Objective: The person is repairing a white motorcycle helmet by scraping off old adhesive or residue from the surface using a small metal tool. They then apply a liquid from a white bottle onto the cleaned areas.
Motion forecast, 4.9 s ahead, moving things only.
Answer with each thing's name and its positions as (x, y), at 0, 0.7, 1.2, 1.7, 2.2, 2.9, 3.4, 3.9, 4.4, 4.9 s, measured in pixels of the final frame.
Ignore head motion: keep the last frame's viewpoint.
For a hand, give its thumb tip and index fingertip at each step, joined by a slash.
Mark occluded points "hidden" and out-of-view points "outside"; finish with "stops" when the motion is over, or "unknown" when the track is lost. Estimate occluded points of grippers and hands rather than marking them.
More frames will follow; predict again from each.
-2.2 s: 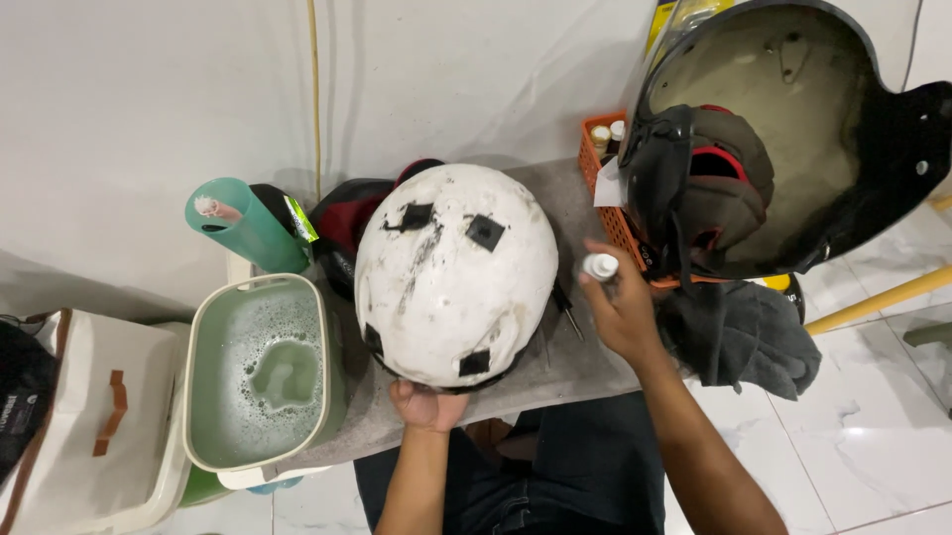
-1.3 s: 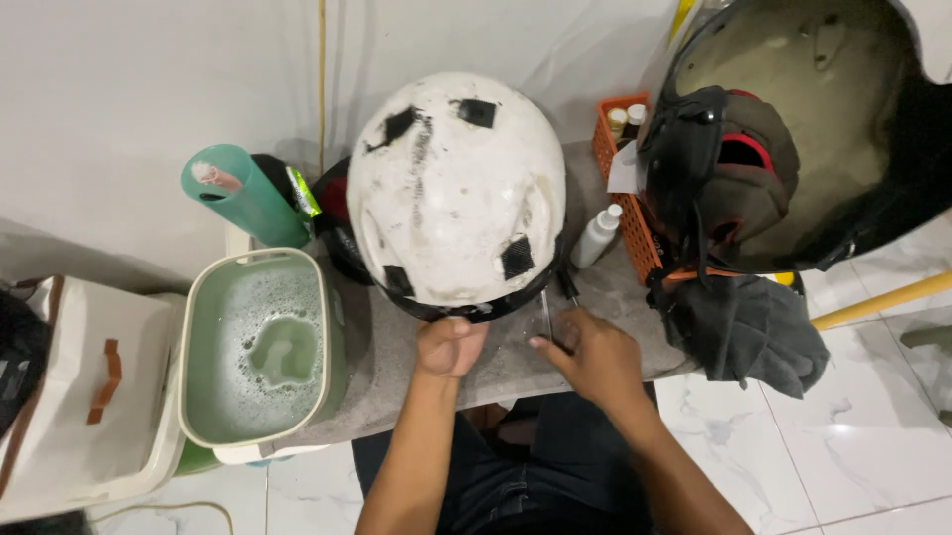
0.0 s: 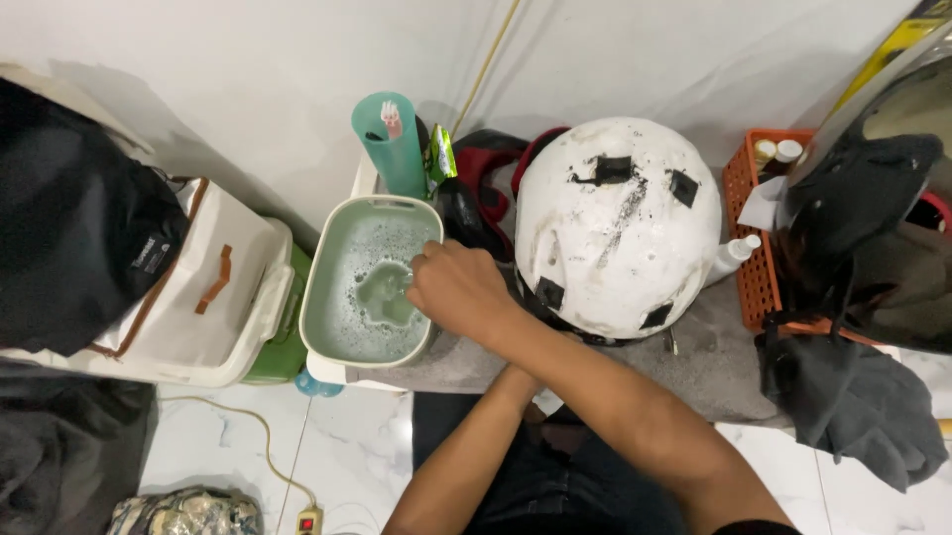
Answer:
white helmet liner with black patches: (617, 230) (610, 228) (612, 251) (623, 257) (625, 256) (644, 268) (640, 274) (626, 278) (621, 271) (619, 273)
clear-handled toothbrush: hidden (458, 254) (716, 302) (714, 313) (654, 345) (686, 312) (686, 276) (673, 294) (702, 295) (707, 358)
left hand: (550, 309)/(565, 305) (547, 332)/(574, 299) (575, 343)/(580, 268) (592, 341)/(575, 266) (608, 335)/(577, 266) (646, 356)/(612, 280) (648, 363)/(615, 287) (624, 367)/(590, 292) (612, 362)/(583, 289) (608, 358)/(580, 287)
right hand: (419, 281)/(435, 288) (521, 295)/(494, 279) (779, 357)/(760, 331) (754, 366)/(747, 363) (732, 372)/(728, 366) (735, 356)/(739, 349) (745, 313)/(747, 313) (766, 289)/(766, 296) (758, 349)/(754, 339) (748, 385)/(746, 378)

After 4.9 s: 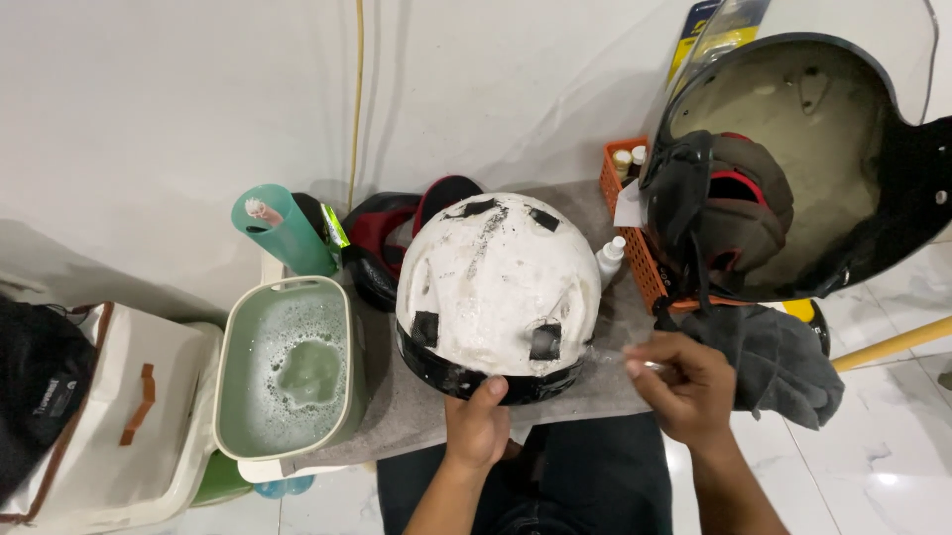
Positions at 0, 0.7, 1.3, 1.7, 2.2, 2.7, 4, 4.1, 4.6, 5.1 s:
white helmet liner with black patches: (498, 297) (497, 292) (491, 291) (492, 289) (493, 295) (491, 293) (479, 290) (479, 294) (474, 308) (477, 308)
clear-handled toothbrush: (595, 354) (590, 353) (580, 361) (582, 354) (575, 365) (608, 335) (588, 335) (602, 322) (592, 335) (597, 329)
left hand: (502, 378)/(472, 318) (494, 371)/(467, 313) (471, 368)/(447, 308) (476, 372)/(452, 313) (480, 377)/(459, 321) (475, 374)/(452, 317) (445, 361)/(428, 304) (441, 366)/(428, 309) (433, 390)/(433, 322) (440, 394)/(437, 327)

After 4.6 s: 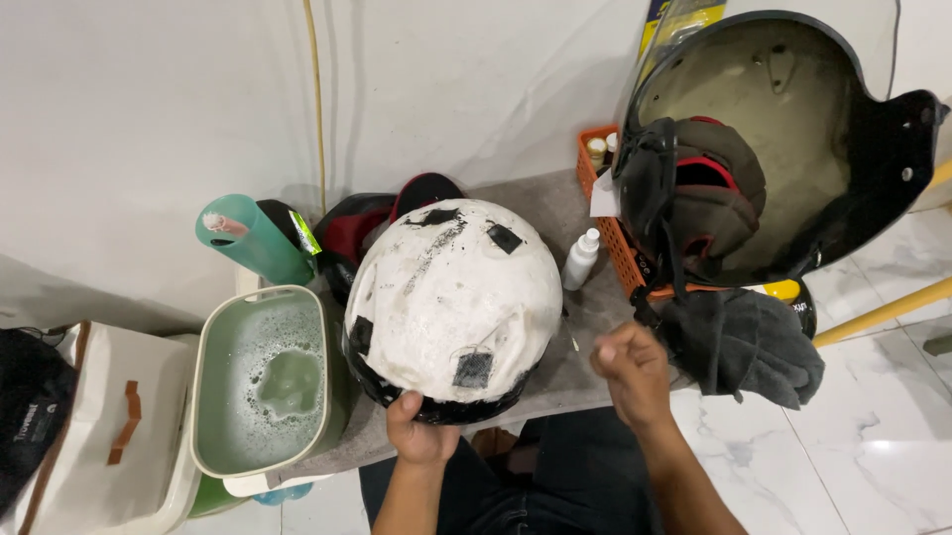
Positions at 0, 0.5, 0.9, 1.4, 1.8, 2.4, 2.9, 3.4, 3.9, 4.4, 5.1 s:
white helmet liner with black patches: (452, 309) (456, 309) (456, 317) (455, 325) (457, 326) (458, 335) (456, 342) (455, 341) (454, 347) (454, 353) (450, 343)
clear-handled toothbrush: (574, 328) (577, 323) (552, 346) (543, 323) (532, 318) (526, 296) (539, 317) (547, 309) (562, 293) (547, 308) (562, 374)
left hand: (414, 395)/(412, 325) (422, 398)/(417, 330) (423, 409)/(417, 343) (421, 425)/(412, 355) (422, 426)/(413, 355) (423, 441)/(416, 372) (422, 454)/(419, 382) (420, 453)/(417, 382) (417, 461)/(415, 389) (415, 472)/(418, 400) (412, 457)/(410, 386)
right hand: (605, 345)/(603, 346) (606, 347)/(601, 346) (592, 342)/(590, 344) (584, 329)/(581, 333) (574, 299)/(575, 305) (569, 278)/(574, 291) (582, 295)/(584, 302) (594, 304)/(592, 314) (592, 312)/(574, 317) (582, 300)/(568, 310) (595, 362)/(584, 384)

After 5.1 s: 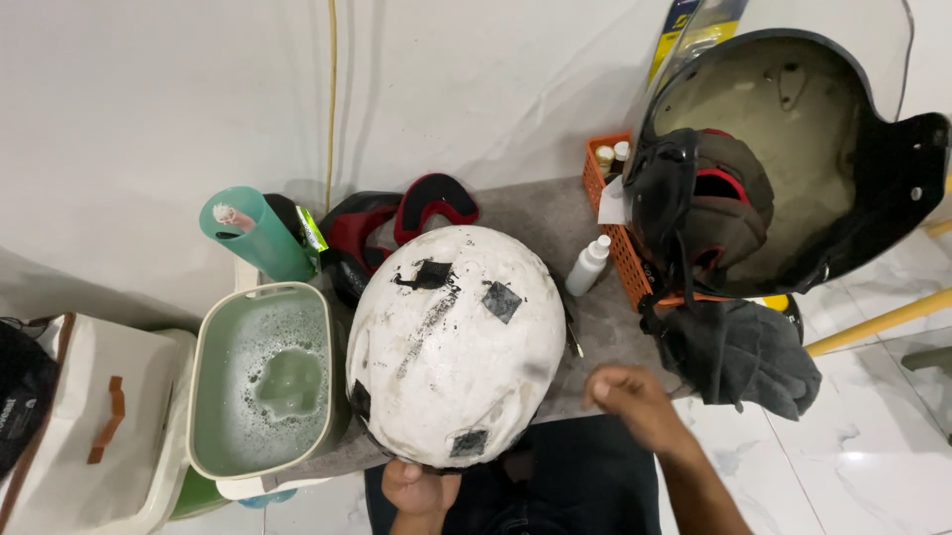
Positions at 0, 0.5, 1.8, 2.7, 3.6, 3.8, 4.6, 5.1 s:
white helmet liner with black patches: (455, 346) (457, 338) (467, 335) (468, 333) (468, 324) (467, 322) (463, 315) (445, 315)
clear-handled toothbrush: (568, 380) (575, 349) (518, 394) (514, 300) (579, 348) (583, 359) (550, 387) (536, 376)
left hand: (414, 462)/(413, 389) (415, 448)/(407, 373) (439, 436)/(429, 370) (453, 444)/(442, 375) (456, 429)/(449, 363) (454, 425)/(460, 365) (439, 416)/(432, 344) (384, 405)/(382, 324)
right hand: (602, 370)/(590, 391) (600, 377)/(588, 406) (569, 375)/(597, 409) (557, 324)/(578, 336) (618, 349)/(625, 383) (619, 360)/(617, 393) (572, 405)/(559, 440) (549, 397)/(536, 435)

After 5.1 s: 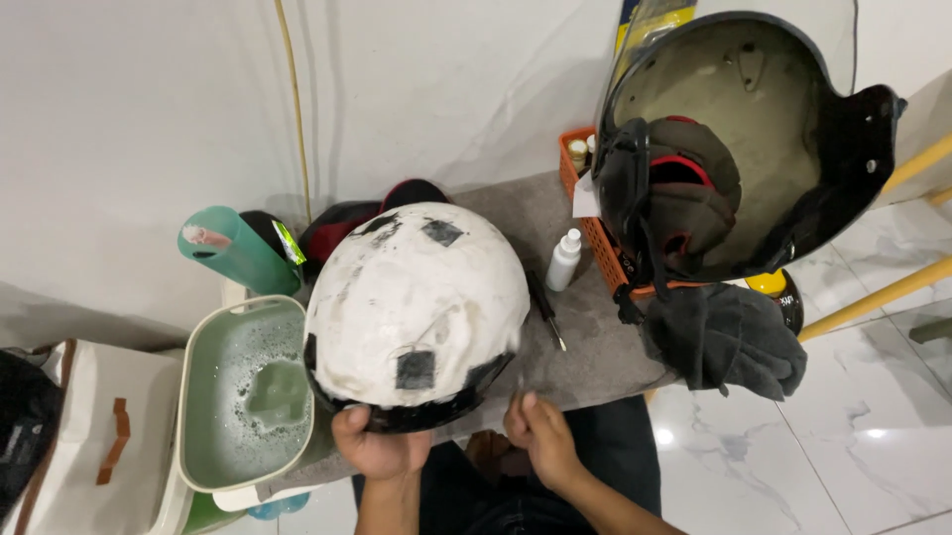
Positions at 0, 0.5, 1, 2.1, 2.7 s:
white helmet liner with black patches: (416, 317) (402, 326) (400, 332) (426, 347) (424, 359)
clear-handled toothbrush: (519, 372) (522, 351) (523, 345) (528, 400) (553, 356)
left hand: (359, 407)/(357, 329) (324, 420)/(323, 342) (315, 426)/(319, 351) (366, 448)/(357, 367) (360, 469)/(361, 388)
right hand: (533, 391)/(523, 429) (525, 386)/(518, 423) (532, 386)/(530, 425) (552, 404)/(549, 445) (568, 385)/(578, 428)

